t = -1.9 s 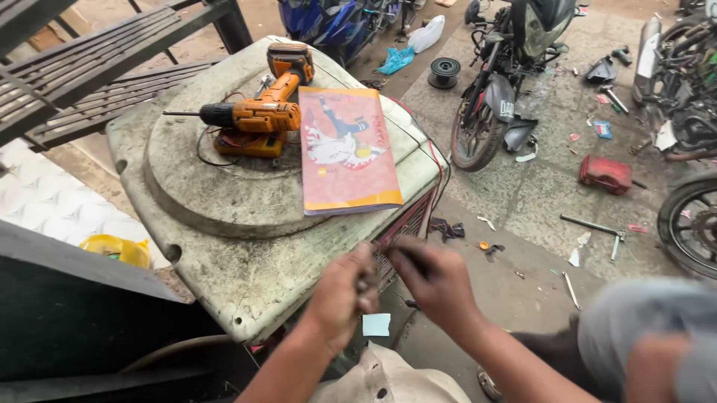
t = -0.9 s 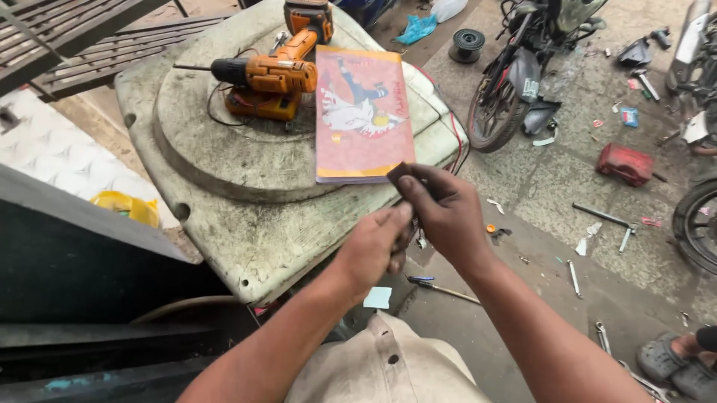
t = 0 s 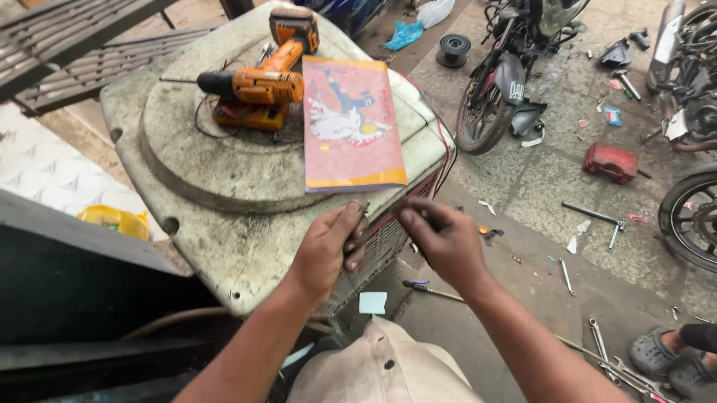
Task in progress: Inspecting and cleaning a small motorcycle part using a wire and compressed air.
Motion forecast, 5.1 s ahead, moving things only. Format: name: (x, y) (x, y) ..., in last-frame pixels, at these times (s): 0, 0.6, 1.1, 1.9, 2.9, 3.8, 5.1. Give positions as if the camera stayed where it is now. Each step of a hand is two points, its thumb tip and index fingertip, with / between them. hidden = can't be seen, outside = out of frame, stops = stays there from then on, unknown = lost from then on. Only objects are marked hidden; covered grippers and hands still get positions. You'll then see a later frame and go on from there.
small metal motorcycle part: (364, 209) (372, 214) (366, 206) (368, 219) (367, 219) (369, 228) (382, 237)
dark red sandpaper strip: (401, 209) (380, 197) (381, 202) (395, 241) (395, 239) (372, 259) (419, 271)
left hand: (351, 205)/(356, 232) (368, 211)/(372, 237) (361, 207)/(370, 231) (375, 230)/(364, 210) (372, 233)/(364, 203) (371, 235)/(361, 224) (377, 230)/(374, 248)
right hand: (405, 217)/(401, 208) (383, 202)/(383, 189) (386, 209)/(380, 198) (387, 224)/(381, 214) (406, 213)/(382, 217) (391, 237)/(383, 226) (400, 242)/(397, 243)

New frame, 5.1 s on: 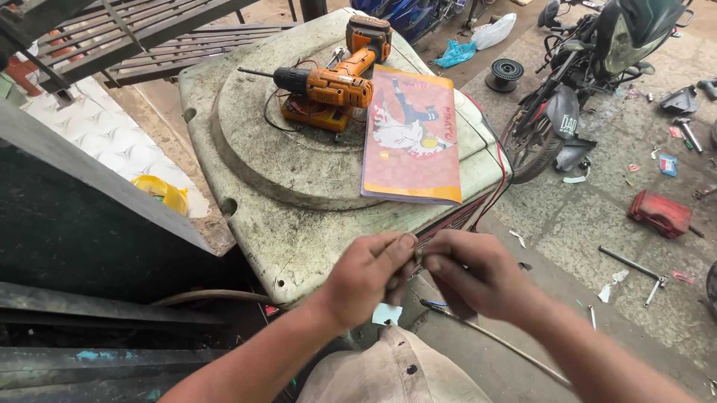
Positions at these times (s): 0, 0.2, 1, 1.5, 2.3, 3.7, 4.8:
small metal motorcycle part: (418, 254) (423, 250) (396, 250) (381, 235) hidden (394, 318) outside
dark red sandpaper strip: (453, 293) (451, 292) (444, 286) (424, 271) (421, 284) (356, 156) (356, 156)
left hand: (414, 246)/(408, 263) (412, 237)/(412, 266) (392, 250)/(380, 245) (379, 234)/(372, 237) (334, 236)/(331, 232) (382, 333)/(374, 300) outside
right hand: (433, 262)/(429, 262) (434, 260)/(432, 248) (404, 252)/(405, 256) (398, 232)/(393, 244) (405, 233)/(401, 251) (421, 340)/(437, 310) outside/(606, 402)

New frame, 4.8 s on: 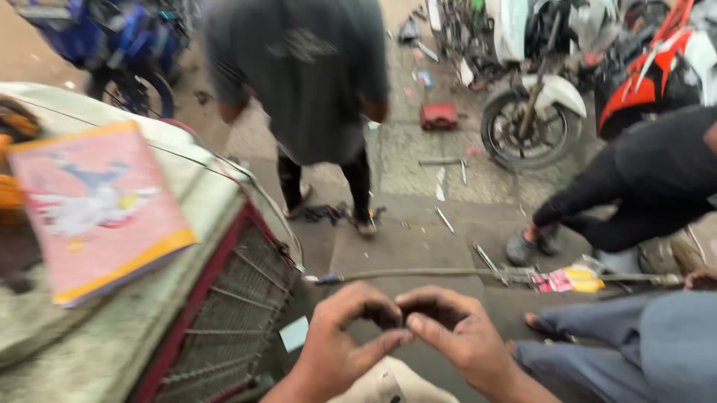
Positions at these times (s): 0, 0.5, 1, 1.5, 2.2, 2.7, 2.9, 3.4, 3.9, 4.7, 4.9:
small metal motorcycle part: (401, 317) (485, 293) (490, 291) (506, 312) outside outside hidden hidden hidden outside outside
left hand: (406, 343)/(392, 321) (482, 302)/(488, 279) (493, 289)/(504, 276) (499, 316)/(514, 310) outside unknown
right hand: (415, 328)/(405, 311) (492, 315)/(491, 294) (492, 310)/(495, 302) (509, 322)/(513, 325) outside outside unknown

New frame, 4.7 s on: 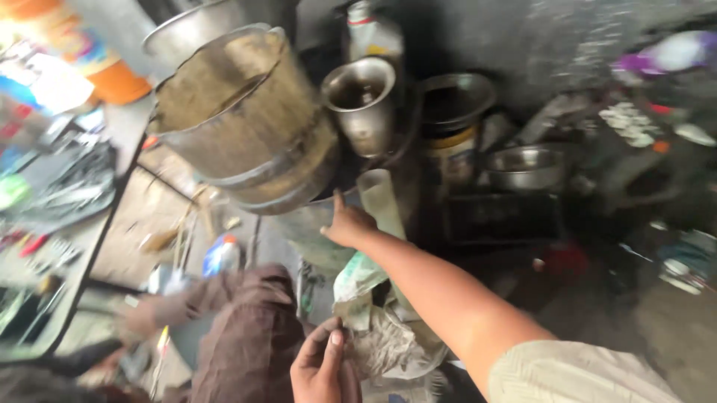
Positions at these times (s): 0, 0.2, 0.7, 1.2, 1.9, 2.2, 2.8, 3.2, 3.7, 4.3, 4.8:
small metal motorcycle part: (341, 325) (346, 309) (347, 266) (475, 288) (497, 307) (495, 309) outside outside outside outside outside
left hand: (336, 336)/(334, 323) (338, 314)/(338, 301) (340, 267)/(338, 254) (463, 290)/(461, 267) (485, 325)/(487, 321) (481, 328)/(473, 319) outside outside unknown
right hand: (322, 231)/(339, 188) (334, 219)/(352, 181) (378, 206)/(374, 181) (502, 297)/(494, 279) (508, 311)/(503, 291) (504, 324)/(494, 293) outside/(459, 382) outside outside outside outside

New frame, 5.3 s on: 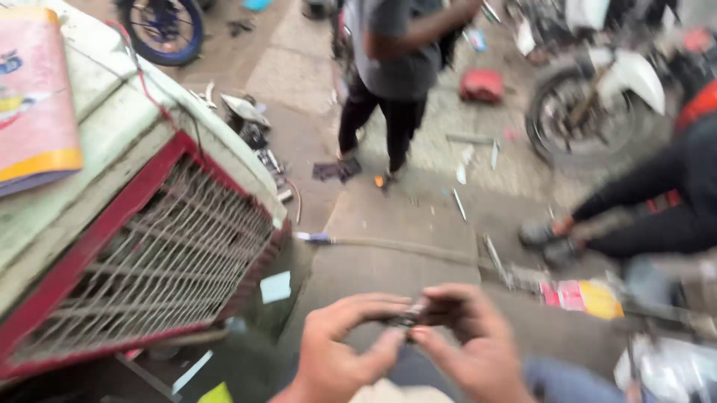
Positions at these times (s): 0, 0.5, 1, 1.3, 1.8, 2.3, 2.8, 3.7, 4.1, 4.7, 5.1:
small metal motorcycle part: (410, 317) (348, 223) (331, 198) (329, 204) (331, 200) (356, 169) (388, 159) (364, 161) (366, 161) (363, 161) (359, 161)
black and blue air blow gun with hose: (317, 238) (317, 238) (341, 231) (339, 228) (360, 211) (379, 197) (404, 181) (398, 192) stops
left hand: (401, 340)/(406, 314) (346, 229)/(340, 225) (337, 203)/(327, 191) (330, 206)/(326, 200) (331, 201)/(331, 198) (358, 170)/(357, 167) (383, 160)/(384, 156) (362, 162)/(363, 157) stops
right hand: (428, 339)/(437, 301) (375, 224)/(373, 219) (358, 235)/(358, 225) (352, 228)/(351, 219) (366, 208)/(363, 207) (383, 199)/(375, 186) (399, 184)/(403, 170) (407, 203)/(390, 178) (409, 202)/(391, 177) (407, 201)/(390, 179) (397, 194)/(392, 182)

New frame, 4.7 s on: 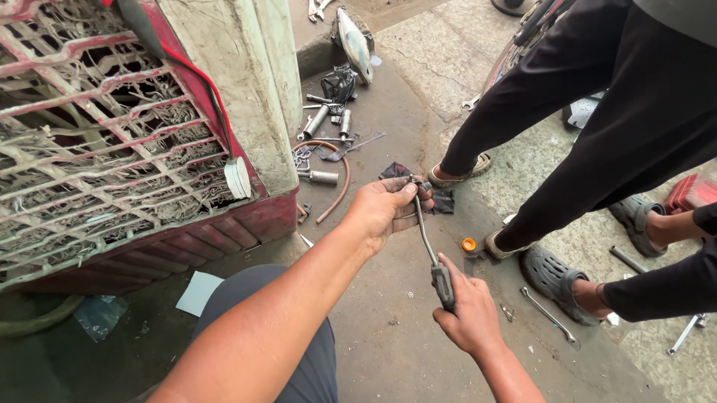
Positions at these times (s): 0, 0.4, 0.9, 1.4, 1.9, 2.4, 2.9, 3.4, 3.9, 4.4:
small metal motorcycle part: (417, 184) (410, 180) (407, 180) (405, 180) (390, 173) (378, 186) stops
black and blue air blow gun with hose: (443, 284) (445, 282) (446, 282) (444, 282) (441, 278) (430, 265) stops
left hand: (412, 185)/(421, 183) (407, 185)/(416, 182) (404, 187)/(412, 184) (401, 187)/(410, 186) (391, 181)/(392, 174) (382, 192)/(382, 180) stops
right hand: (442, 314)/(441, 252) (431, 287)/(440, 260) (427, 286)/(438, 269) (424, 287)/(435, 272) (421, 290)/(430, 253) (415, 278)/(417, 263) (412, 277)/(416, 268) (412, 276)/(417, 273) stops

